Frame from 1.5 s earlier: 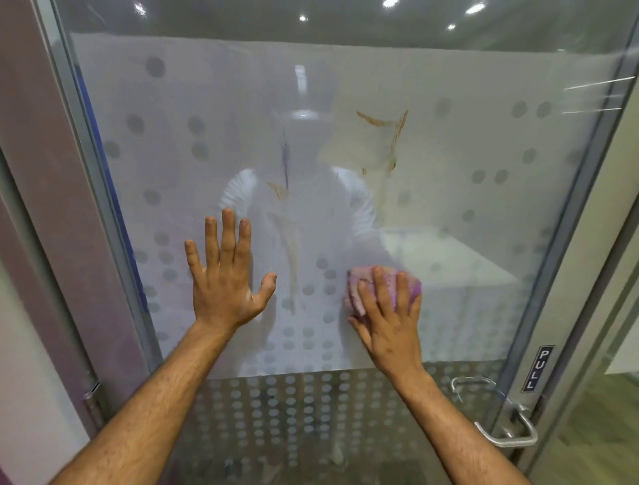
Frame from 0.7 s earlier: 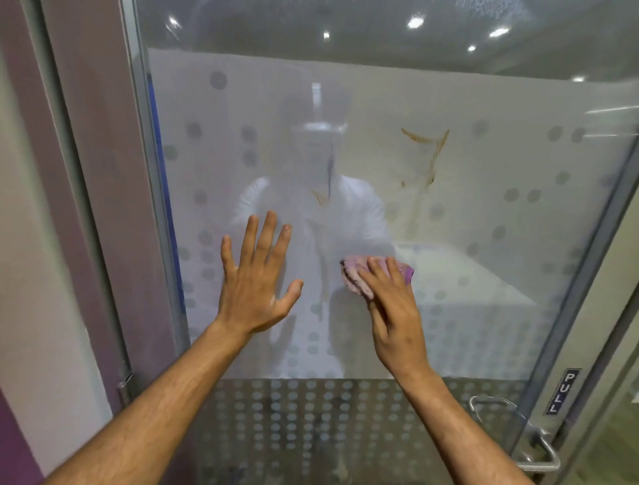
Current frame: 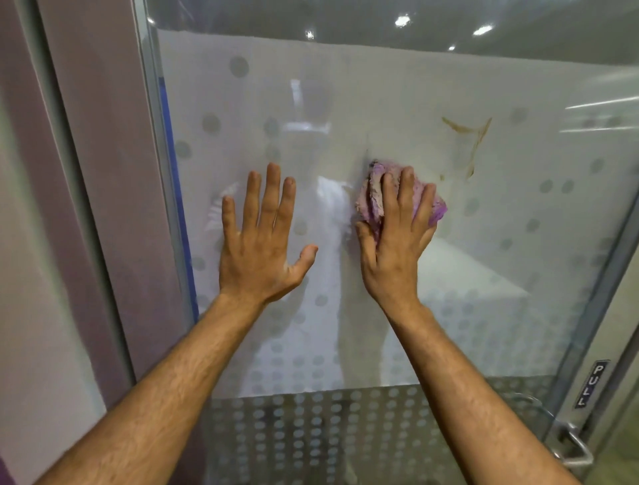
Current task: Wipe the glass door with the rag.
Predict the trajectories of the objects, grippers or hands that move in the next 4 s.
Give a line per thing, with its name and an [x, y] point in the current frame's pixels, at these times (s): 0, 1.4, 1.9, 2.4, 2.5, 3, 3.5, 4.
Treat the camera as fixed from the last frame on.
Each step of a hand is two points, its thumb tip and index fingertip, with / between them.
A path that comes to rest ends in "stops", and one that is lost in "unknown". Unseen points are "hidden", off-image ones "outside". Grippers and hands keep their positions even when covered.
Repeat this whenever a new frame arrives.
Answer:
purple cleaning rag: [398, 198] [396, 258] [504, 211] [469, 135] [443, 163] [511, 179] [491, 180] [397, 246]
right hand: [364, 209]/[392, 170] [367, 279]/[378, 242] [487, 221]/[515, 196] [426, 153]/[459, 115] [403, 181]/[423, 139] [519, 190]/[544, 153] [448, 181]/[496, 151] [373, 271]/[371, 239]

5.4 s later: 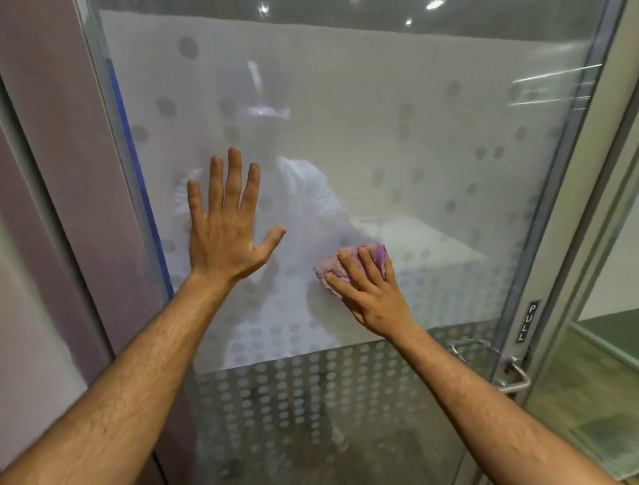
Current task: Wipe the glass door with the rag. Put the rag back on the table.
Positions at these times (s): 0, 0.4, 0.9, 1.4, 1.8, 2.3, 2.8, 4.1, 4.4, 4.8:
purple cleaning rag: [351, 267] [478, 276] [327, 337] [459, 477] outside hidden hidden hidden hidden hidden
left hand: [280, 225]/[248, 162] [281, 225]/[249, 163] [282, 230]/[252, 166] [396, 429]/[393, 380] outside unknown
right hand: [351, 284]/[339, 264] [454, 287]/[479, 270] [325, 336]/[339, 314] [478, 453]/[453, 424] outside unknown

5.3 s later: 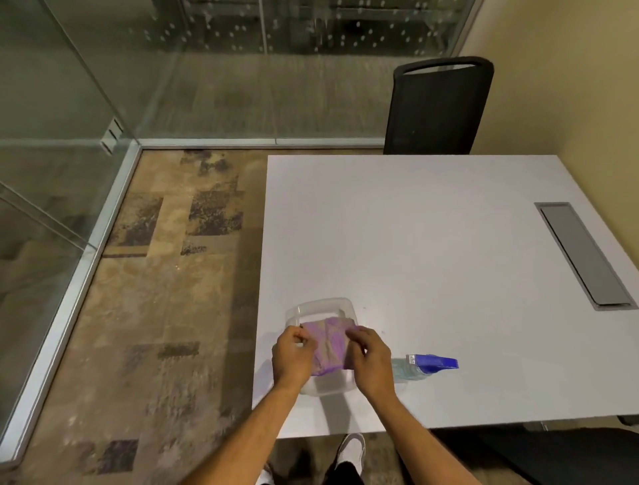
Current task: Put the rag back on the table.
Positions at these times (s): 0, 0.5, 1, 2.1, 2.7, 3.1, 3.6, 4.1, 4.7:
purple cleaning rag: [329, 345] [327, 322] [325, 323] [329, 331] stops
clear spray bottle with blue nozzle: [415, 367] [415, 367] [415, 367] [415, 367] [410, 366] [410, 359] [386, 326] [337, 360] [333, 373]
left hand: [312, 342]/[312, 339] [322, 324]/[316, 314] [322, 321]/[309, 315] [378, 370]/[382, 350] [416, 388]/[406, 347] [415, 376]/[415, 364] [389, 340]/[393, 325] [346, 376]/[336, 351] [341, 388]/[337, 367]
right hand: [357, 344]/[346, 332] [339, 333]/[340, 310] [332, 335]/[338, 312] [457, 346]/[455, 324] [435, 363]/[433, 345] [437, 359]/[432, 348] [405, 319]/[403, 308] [347, 358]/[342, 347] [344, 374]/[339, 362]

